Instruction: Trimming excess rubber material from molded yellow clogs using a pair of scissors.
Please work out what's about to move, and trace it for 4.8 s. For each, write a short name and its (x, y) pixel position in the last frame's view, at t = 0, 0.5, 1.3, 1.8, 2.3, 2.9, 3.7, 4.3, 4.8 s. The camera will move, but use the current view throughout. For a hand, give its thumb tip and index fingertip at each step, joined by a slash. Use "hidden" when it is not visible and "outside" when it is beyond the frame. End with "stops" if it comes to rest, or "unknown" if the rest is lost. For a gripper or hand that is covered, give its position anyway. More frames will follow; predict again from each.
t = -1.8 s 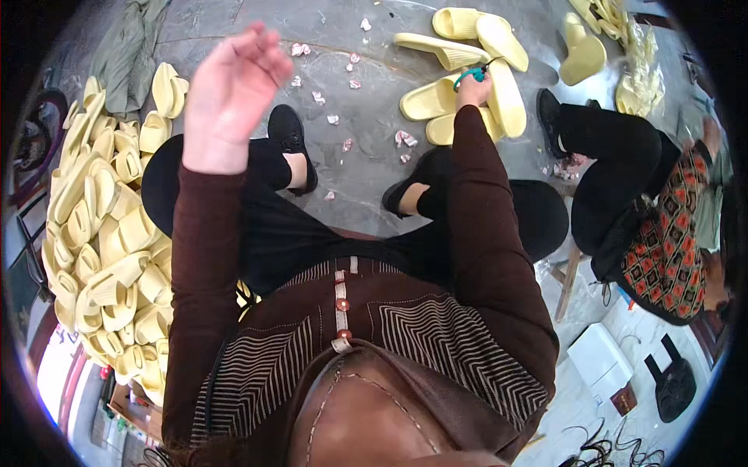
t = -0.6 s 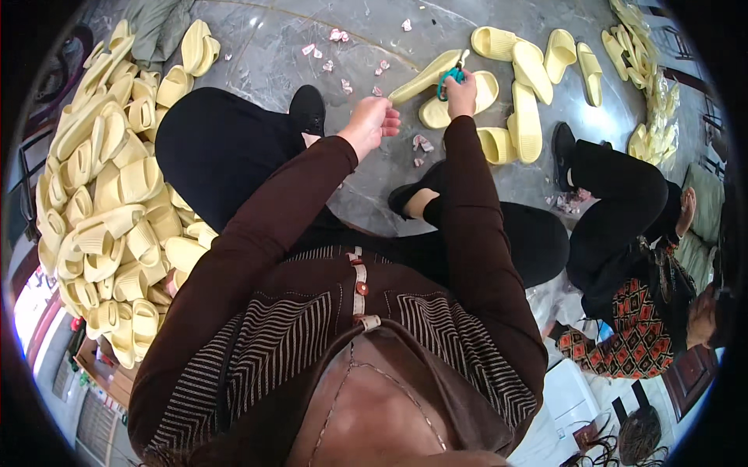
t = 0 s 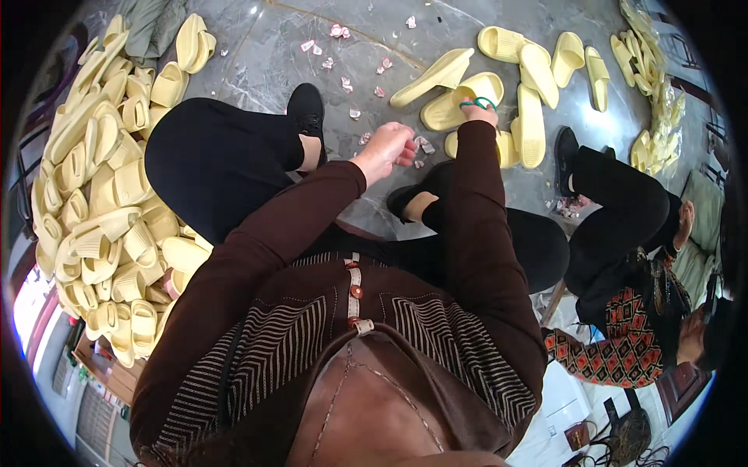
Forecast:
teal-handled scissors: (479, 105) (484, 111) (485, 97) (434, 99) (437, 99) (469, 71) (575, 91) (456, 168) (457, 157)
yellow rubber clog: (432, 77) (442, 59) (408, 91) (403, 86) (403, 85) (409, 79) (510, 80) (441, 117) (446, 113)
yellow rubber clog: (460, 100) (484, 75) (445, 94) (436, 64) (437, 64) (448, 53) (469, 50) (414, 64) (420, 64)
left hand: (413, 134)/(412, 134) (417, 76)/(418, 67) (421, 65)/(420, 70) (411, 57)/(411, 60) (413, 57)/(413, 60) (413, 54)/(412, 57) (357, 48)/(352, 52) (418, 68)/(416, 46) (426, 87)/(415, 64)
right hand: (479, 94)/(480, 97) (494, 98)/(489, 91) (481, 90)/(481, 88) (423, 91)/(421, 86) (425, 90)/(427, 97) (452, 64)/(459, 60) (564, 88)/(578, 83) (457, 159)/(463, 156) (456, 148)/(468, 149)

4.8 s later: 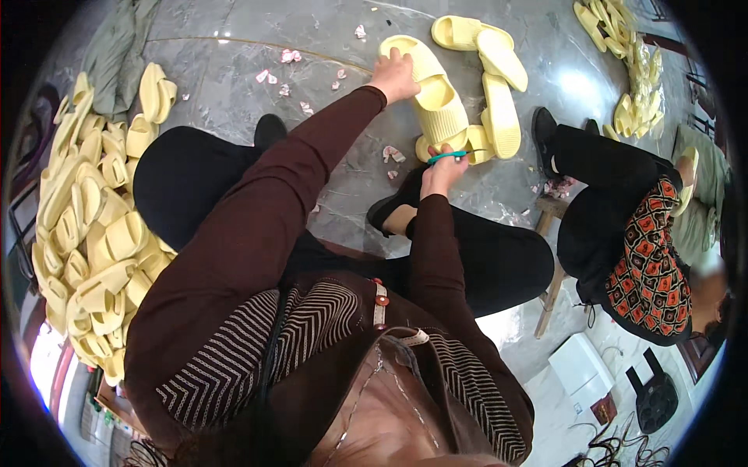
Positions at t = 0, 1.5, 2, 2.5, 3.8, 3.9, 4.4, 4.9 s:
teal-handled scissors: (451, 155) (507, 341) (510, 250) (559, 276) (524, 250) (511, 254) (487, 262) (498, 236)
yellow rubber clog: (439, 111) (518, 22) hidden hidden hidden hidden hidden hidden
yellow rubber clog: (411, 63) (464, 38) hidden hidden hidden hidden hidden hidden
yellow rubber clog: (470, 145) (470, 145) (470, 145) (556, 292) (481, 238) (474, 235) (479, 236) (464, 218)
yellow rubber clog: (500, 116) (500, 116) (500, 116) (500, 116) (541, 244) (535, 241) (528, 246) (519, 223)
left hand: (418, 86)/(407, 64) (436, 62)/(436, 47) (245, 56)/(262, 53) (576, 129)/(583, 134) (505, 226)/(502, 228) (497, 222)/(493, 223) (492, 221)/(491, 224) (476, 203)/(474, 203)
right hand: (450, 146)/(462, 146) (519, 334)/(514, 336) (506, 251)/(512, 252) (555, 280)/(562, 283) (520, 242)/(529, 242) (510, 244)/(516, 242) (484, 249)/(481, 244) (498, 234)/(498, 233)

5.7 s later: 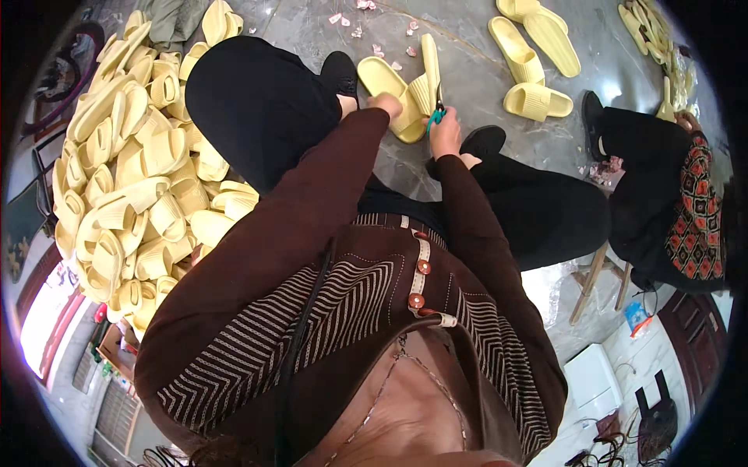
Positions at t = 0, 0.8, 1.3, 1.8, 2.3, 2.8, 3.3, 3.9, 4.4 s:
teal-handled scissors: (437, 114) (573, 114) (629, 141) (592, 116) (565, 96) (557, 78) (562, 78) (533, 39) (516, 99)
yellow rubber clog: (392, 98) (448, 28) (402, 16) (380, 47) outside outside outside outside hidden
yellow rubber clog: (428, 77) (576, 45) (555, 78) (514, 100) (488, 60) (472, 51) (495, 54) (476, 30) hidden
left hand: (389, 101)/(384, 106) (407, 9)/(431, 11) outside (458, 51)/(430, 17) outside outside outside outside (80, 261)/(76, 269)
right hand: (425, 114)/(441, 107) (567, 99)/(577, 91) (617, 134)/(624, 109) (575, 122)/(576, 91) (551, 99)/(548, 71) (534, 84)/(541, 57) (543, 75)/(552, 57) (524, 36)/(520, 30) (514, 78)/(510, 80)

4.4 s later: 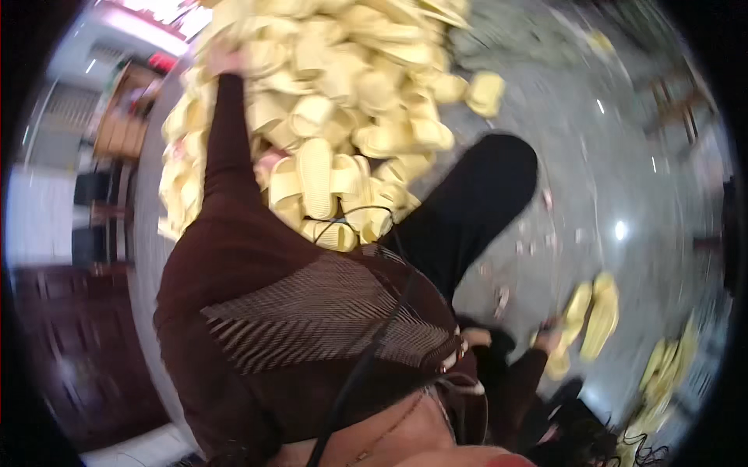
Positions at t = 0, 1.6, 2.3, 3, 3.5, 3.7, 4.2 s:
teal-handled scissors: (545, 330) (536, 310) (547, 298) (555, 317) (507, 302) (496, 301) (503, 292)
yellow rubber clog: hidden (599, 295) (547, 255) (510, 272) (475, 256) stops
yellow rubber clog: (559, 360) (551, 300) (578, 285) (573, 309) (532, 300) stops
left hand: (246, 33)/(234, 29) (626, 254)/(633, 258) (534, 257)/(532, 264) (536, 274)/(538, 270) (507, 263)/(504, 256) (497, 271)/(496, 263) (498, 265)/(498, 261)
right hand: (558, 318)/(553, 316) (534, 311)/(540, 316) (543, 291)/(557, 295) (550, 310)/(564, 317) (507, 296)/(511, 292) (492, 295)/(493, 292) (502, 284)/(500, 285)

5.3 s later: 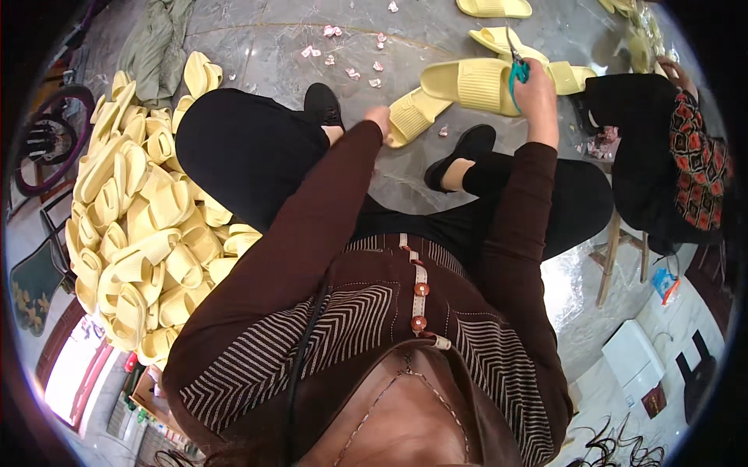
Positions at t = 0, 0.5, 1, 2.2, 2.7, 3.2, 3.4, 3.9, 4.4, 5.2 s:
teal-handled scissors: (517, 70) (539, 105) (559, 88) (531, 92) (505, 80) (532, 84) (529, 87) (555, 85) (546, 75) (502, 87)
yellow rubber clog: (477, 85) (501, 108) (511, 73) (86, 80) hidden hidden hidden hidden hidden hidden
yellow rubber clog: (416, 114) (429, 96) (431, 30) (100, 134) hidden hidden hidden hidden hidden hidden
yellow rubber clog: (505, 44) (505, 44) (505, 44) (505, 44) (505, 44) (540, 66) (545, 66) (543, 70) (535, 63) (421, 113)
yellow rubber clog: (493, 6) (493, 6) (493, 6) (493, 6) (493, 6) (493, 6) (493, 6) (493, 6) (493, 6) (469, 85)
left hand: (408, 119)/(408, 122) (414, 79)/(416, 82) (384, 4)/(376, 2) (116, 168)/(115, 166) (117, 145)/(122, 132) outside outside (413, 10)/(421, 8) (422, 4)/(428, 4) (444, 81)/(446, 76)
right hand: (535, 89)/(544, 79) (534, 105)/(535, 91) (546, 94)/(549, 72) (518, 78)/(520, 78) (507, 81)/(516, 76) (531, 81)/(532, 83) (529, 82)/(530, 83) (552, 81)/(558, 85) (541, 73)/(546, 75) (486, 91)/(503, 72)

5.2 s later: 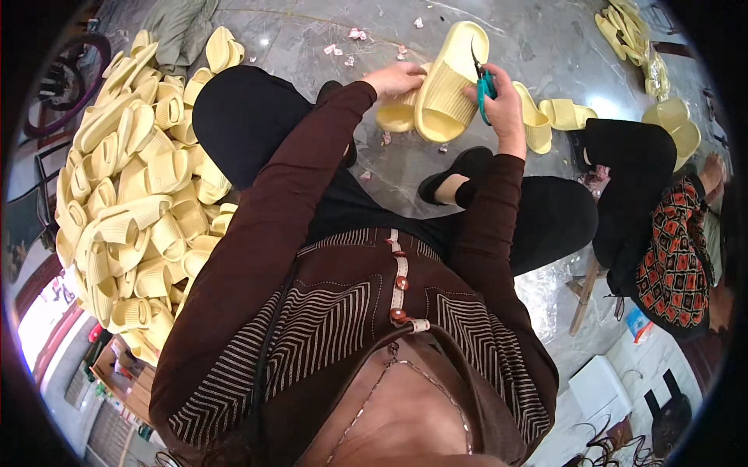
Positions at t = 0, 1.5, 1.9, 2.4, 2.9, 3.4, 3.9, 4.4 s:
teal-handled scissors: (483, 86) (411, 145) (412, 133) (443, 102) (522, 73) (501, 87) (523, 92) (534, 94)
yellow rubber clog: (401, 109) (374, 124) (374, 123) (401, 78) (474, 69) (455, 97) (470, 80) (476, 65)
yellow rubber clog: (451, 83) (418, 118) (418, 115) (404, 127) (404, 127) (397, 115) (393, 70) (384, 43)
left hand: (423, 78)/(425, 74) (388, 109)/(383, 105) (387, 110)/(384, 105) (388, 54)/(390, 51) (379, 113)/(375, 112) (385, 127)/(382, 129) (373, 43)/(378, 40) (342, 6)/(363, 11)
right hand: (467, 90)/(484, 72) (400, 136)/(398, 141) (401, 125)/(401, 131) (432, 93)/(435, 91) (513, 68)/(528, 62) (497, 87)/(507, 75) (511, 87)/(516, 76) (524, 84)/(530, 75)

